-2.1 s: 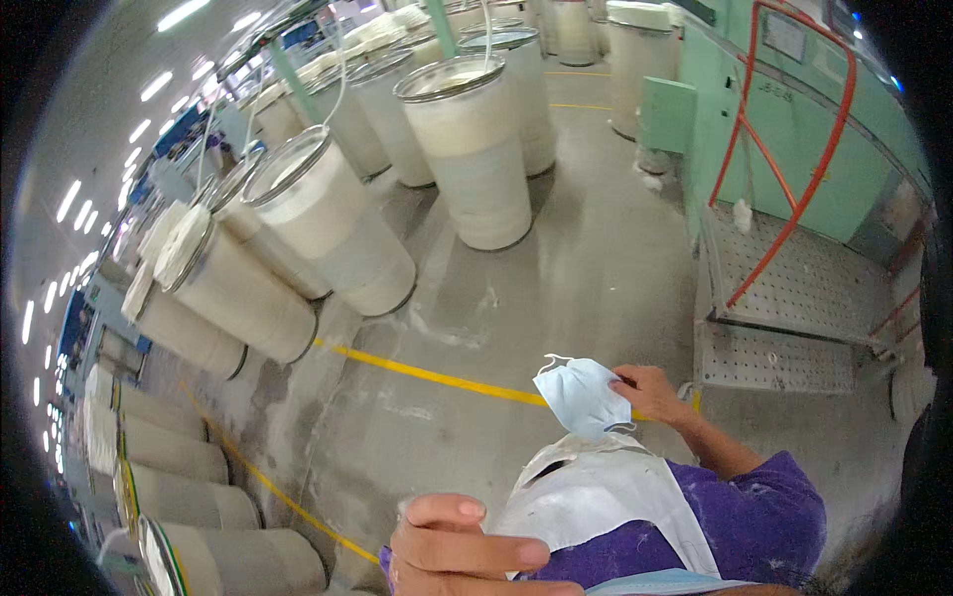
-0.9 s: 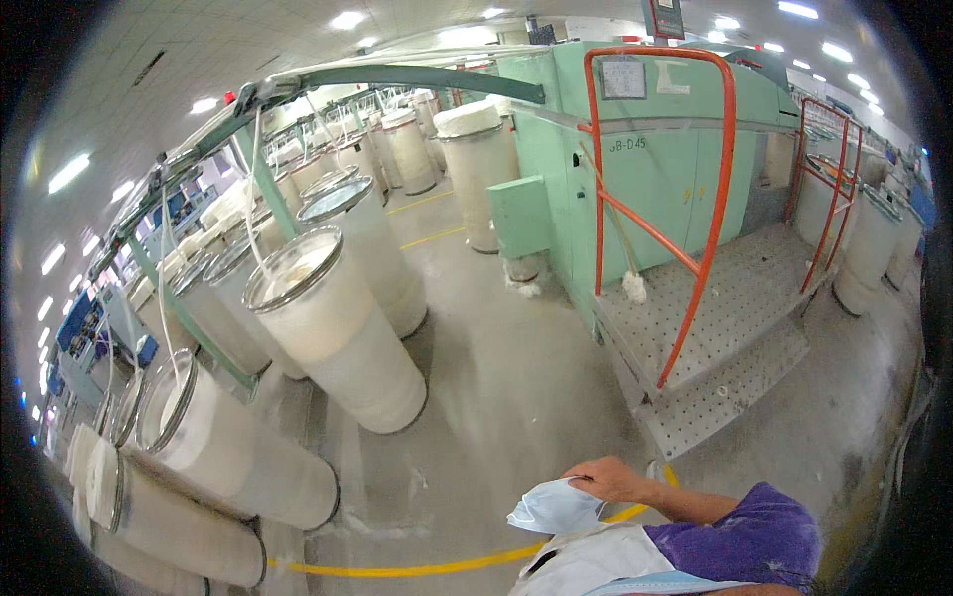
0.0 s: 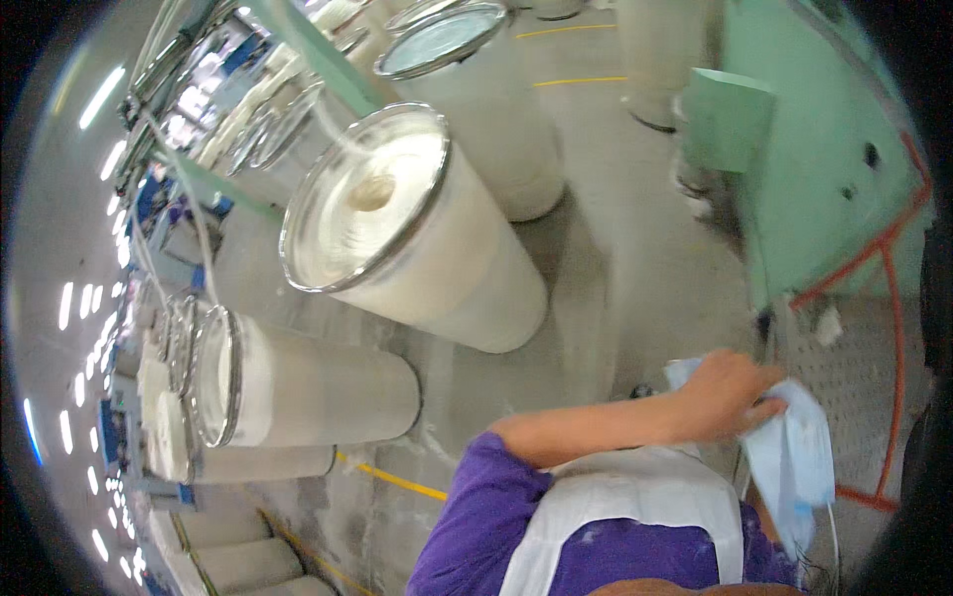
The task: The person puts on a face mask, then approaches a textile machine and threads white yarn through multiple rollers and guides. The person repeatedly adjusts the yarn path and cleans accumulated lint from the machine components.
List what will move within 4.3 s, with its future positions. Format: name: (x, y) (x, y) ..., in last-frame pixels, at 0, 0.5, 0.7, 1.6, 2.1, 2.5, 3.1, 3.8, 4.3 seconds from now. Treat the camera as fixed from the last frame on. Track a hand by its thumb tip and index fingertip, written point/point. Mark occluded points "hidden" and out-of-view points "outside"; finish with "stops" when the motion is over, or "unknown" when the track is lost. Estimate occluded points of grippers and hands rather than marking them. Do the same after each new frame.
pale blue face mask: (789, 444) (615, 137) (573, 105) (556, 20) outside outside outside outside outside
folded bright blue face mask: (789, 521) (713, 263) (672, 214) (555, 109) (604, 59) (660, 63) (628, 33) outside outside
left hand: (774, 406)/(763, 388) (586, 132)/(585, 145) (550, 109)/(553, 118) (540, 20)/(541, 23) outside outside outside outside outside
right hand: (736, 386)/(741, 366) (710, 158)/(710, 161) (644, 96)/(643, 98) (543, 3)/(544, 12) outside outside outside outside outside

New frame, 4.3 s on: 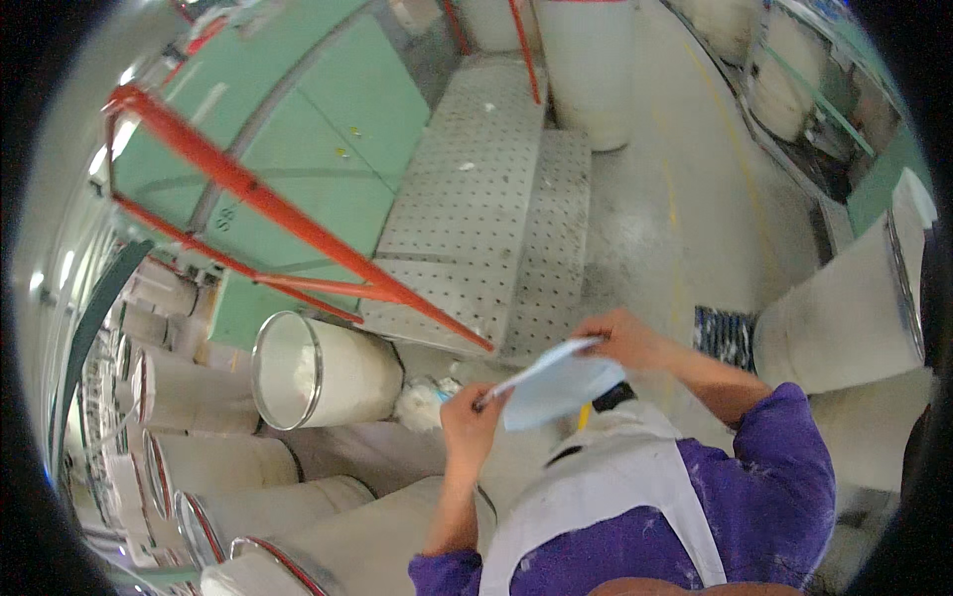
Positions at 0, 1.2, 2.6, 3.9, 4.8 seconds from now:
pale blue face mask: (558, 384) outside outside hidden hidden
left hand: (503, 391)/(495, 395) outside outside outside outside
right hand: (581, 358)/(572, 345) outside outside outside outside

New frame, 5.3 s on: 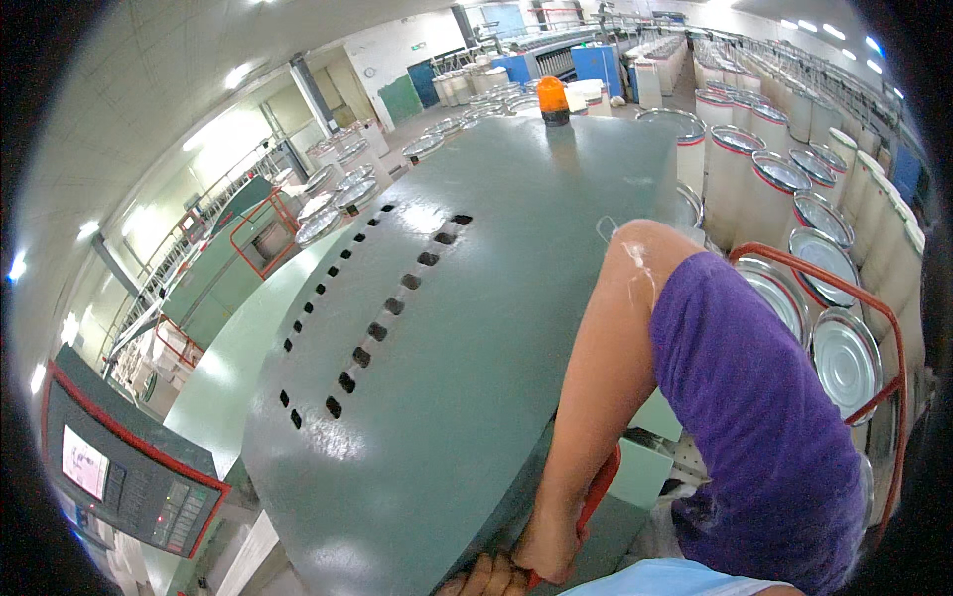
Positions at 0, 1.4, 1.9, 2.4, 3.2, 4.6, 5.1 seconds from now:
grey-green machine cover with red handle: (447, 350) (656, 160) (614, 199) (627, 178) (645, 223) (559, 88) (559, 88)
hinged arm with tan pressure rollers: hidden (410, 351) (410, 351) (410, 351) (410, 351) (410, 351) (408, 332)
right hand: (573, 574)/(574, 562) (692, 279)/(672, 263) (612, 294)/(603, 289) (574, 319)/(571, 315) (563, 332)/(563, 329) (436, 281)/(410, 277) (367, 526)/(366, 522)

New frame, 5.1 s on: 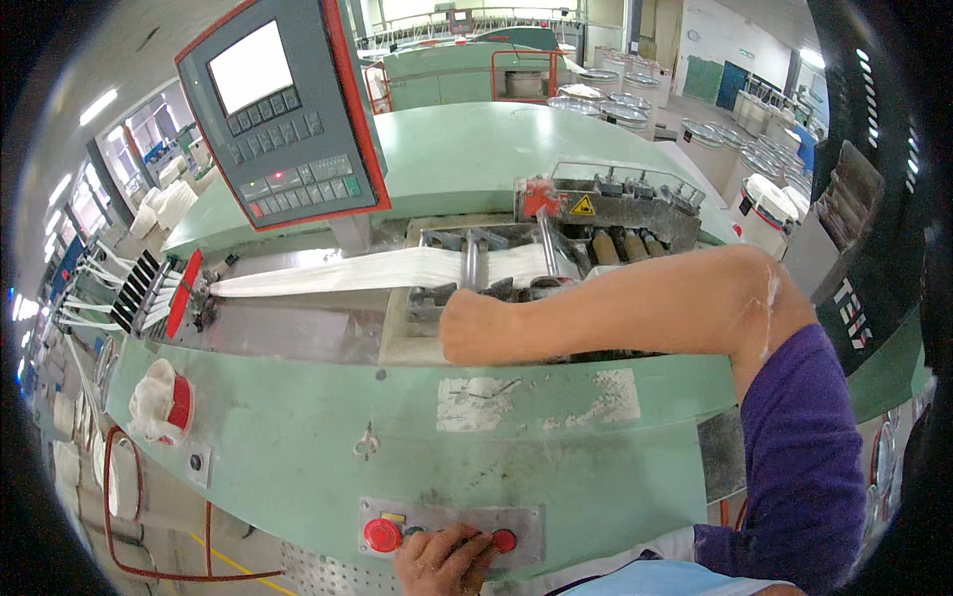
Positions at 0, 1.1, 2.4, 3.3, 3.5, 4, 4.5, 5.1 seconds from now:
grey-green machine cover with red handle: (879, 209) hidden (851, 321) stops
hinged arm with tan pressure rollers: (625, 247) (795, 239) stops
clump of white cotton fiber: (674, 295) (674, 295) (674, 295) (674, 295) (673, 295) (652, 281) (659, 283) (677, 292)
left hand: (485, 553)/(482, 540) (489, 550)/(478, 544) (664, 449)/(664, 447) (638, 428)/(638, 431) (635, 428)/(635, 433) (641, 431)/(640, 435) (641, 433)/(641, 434) (664, 319)/(670, 271)

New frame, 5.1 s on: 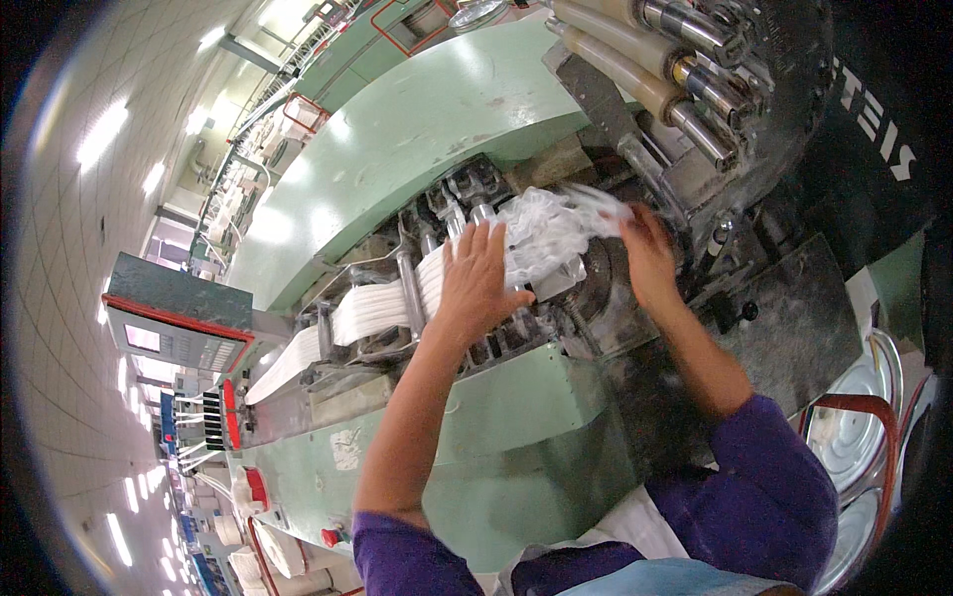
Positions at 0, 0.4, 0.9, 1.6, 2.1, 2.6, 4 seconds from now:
clump of white cotton fiber: (548, 228) (548, 236) (511, 232) (493, 244) (528, 242) (567, 226) (664, 428)
left hand: (520, 287)/(498, 226) (508, 241)/(496, 197) (468, 257)/(464, 226) (462, 260)/(457, 228) (526, 268)/(513, 244) (416, 223)/(431, 226) (546, 259)/(553, 248)
right hand: (617, 225)/(614, 212) (631, 313)/(615, 282) (541, 224)/(532, 196) (515, 260)/(511, 231) (538, 245)/(534, 229) (574, 221)/(575, 222) (722, 302)/(721, 278)

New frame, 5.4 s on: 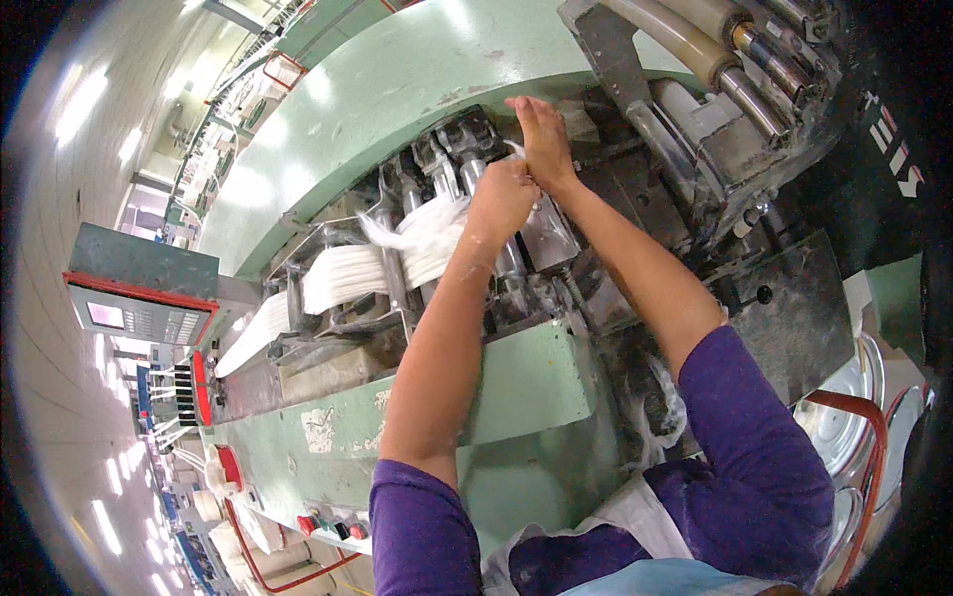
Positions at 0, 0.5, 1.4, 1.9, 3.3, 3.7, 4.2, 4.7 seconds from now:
short white cotton strand: (515, 150) (514, 156) (546, 203) (534, 157) (702, 413) (646, 355) (639, 363) hidden
left hand: (534, 191)/(536, 182) (518, 183)/(497, 173) (544, 259)/(533, 185) (549, 255)/(533, 181) (523, 210)/(511, 173) (416, 242)/(406, 223) (433, 245)/(429, 226) (422, 250)/(419, 229)
right hand: (521, 103)/(515, 99) (523, 202)/(528, 193) (550, 202)/(550, 224) (548, 154)/(564, 178) (800, 387)/(786, 420) (628, 335)/(633, 319) (626, 348)/(624, 365) (554, 237)/(557, 244)

